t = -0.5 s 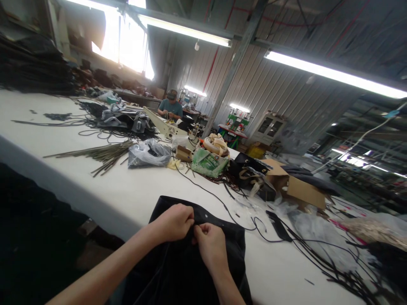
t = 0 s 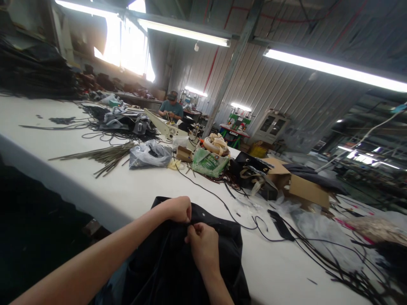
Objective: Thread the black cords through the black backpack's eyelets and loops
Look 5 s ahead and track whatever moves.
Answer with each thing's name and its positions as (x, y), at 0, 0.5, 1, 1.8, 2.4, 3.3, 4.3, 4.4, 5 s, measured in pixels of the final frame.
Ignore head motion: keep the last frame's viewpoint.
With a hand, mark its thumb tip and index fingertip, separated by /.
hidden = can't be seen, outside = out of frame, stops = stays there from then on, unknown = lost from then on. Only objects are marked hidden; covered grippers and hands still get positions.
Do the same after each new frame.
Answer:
black backpack: (181, 261) (192, 260) (199, 259) (197, 259) (195, 258) (195, 259) (198, 246) (199, 243) (212, 241)
black cord: (189, 227) (218, 220) (225, 229) (222, 231) (219, 233) (223, 234) (225, 231) (226, 231) (233, 219)
left hand: (186, 222)/(189, 224) (201, 196)/(201, 201) (220, 220)/(221, 219) (214, 230)/(220, 230) (215, 231)/(219, 229) (217, 229)/(222, 229) (229, 231)/(223, 230) (237, 231)/(230, 230) unknown
right hand: (192, 228)/(186, 237) (236, 219)/(236, 222) (233, 235)/(227, 234) (225, 234)/(222, 237) (223, 235)/(221, 239) (227, 238)/(225, 240) (227, 235)/(221, 236) (229, 236)/(223, 237) unknown

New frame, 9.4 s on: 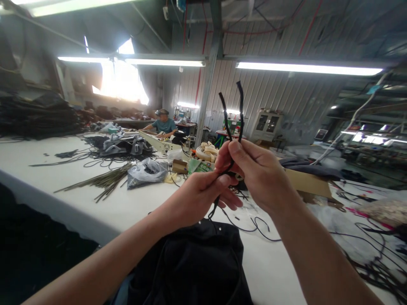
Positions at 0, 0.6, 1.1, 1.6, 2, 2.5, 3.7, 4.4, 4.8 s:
black backpack: (189, 266) (189, 266) (189, 266) (189, 266) (189, 266) (189, 266) (172, 257) stops
black cord: (228, 165) (213, 183) (186, 165) (199, 156) (190, 178) (173, 200) (148, 234) stops
left hand: (235, 174)/(242, 188) (207, 175)/(211, 192) (200, 180)/(199, 194) unknown
right hand: (228, 139)/(218, 155) (216, 168)/(215, 174) (189, 161)/(190, 155) (208, 146)/(209, 138) (182, 166)/(189, 155) (174, 198)/(172, 201) (159, 219)/(156, 222) stops

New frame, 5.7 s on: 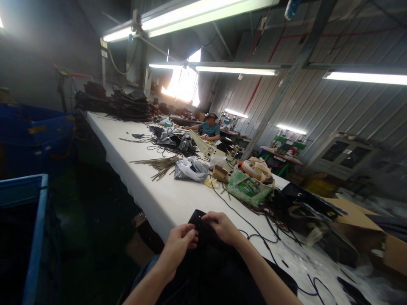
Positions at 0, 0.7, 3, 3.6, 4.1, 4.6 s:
black backpack: (215, 269) (211, 269) (227, 273) (231, 277) (234, 279) (236, 281)
black cord: (197, 233) (196, 234) (161, 237) (197, 226) (200, 225) (202, 224)
left hand: (199, 230)/(196, 226) (199, 229)/(197, 226) (159, 199)/(152, 190) (197, 220)/(201, 228) (198, 222)/(204, 229) (201, 221)/(204, 222)
right hand: (206, 222)/(199, 223) (198, 224)/(196, 227) (200, 227)/(202, 227) (202, 237)/(202, 234) (202, 237)/(203, 235) unknown

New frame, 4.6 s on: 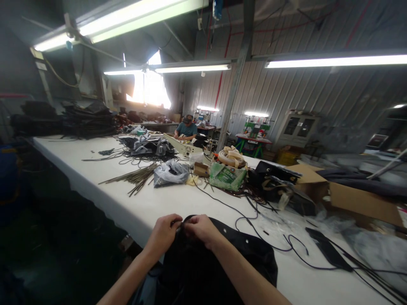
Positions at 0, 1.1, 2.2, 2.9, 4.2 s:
black backpack: (213, 267) (217, 258) (213, 260) (208, 259) (203, 259)
black cord: (182, 224) (237, 222) (206, 220) stops
left hand: (180, 222)/(185, 222) (203, 209)/(195, 214) (205, 221)/(206, 219) (206, 220)/(206, 220) (208, 215)/(202, 218)

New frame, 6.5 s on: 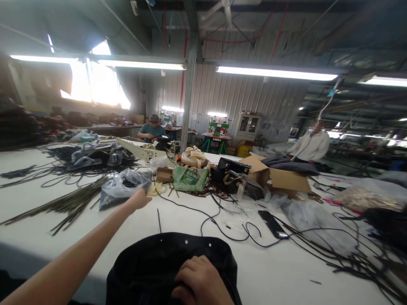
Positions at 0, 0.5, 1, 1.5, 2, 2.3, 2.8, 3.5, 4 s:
black backpack: (170, 271) (180, 279) (195, 274) (195, 274) (195, 274) (195, 274) (176, 278) (175, 291) (174, 290)
black cord: (159, 221) (205, 234) (227, 228) (218, 240) (215, 240) (220, 230) (223, 256) (231, 260) (233, 260)
left hand: (157, 190)/(153, 190) (201, 246)/(199, 252) (225, 237)/(223, 244) (231, 216)/(226, 232) (242, 244)/(231, 254) (240, 232)/(229, 248) (221, 259)/(221, 269) (227, 266)/(229, 277) (228, 264)/(229, 276)
right hand: (175, 295)/(179, 285) (213, 248)/(209, 249) (237, 232)/(232, 223) (246, 242)/(239, 238) (234, 243)/(231, 241) (231, 229)/(228, 218) (239, 262)/(233, 268) (235, 261)/(228, 259) (238, 254)/(229, 258)

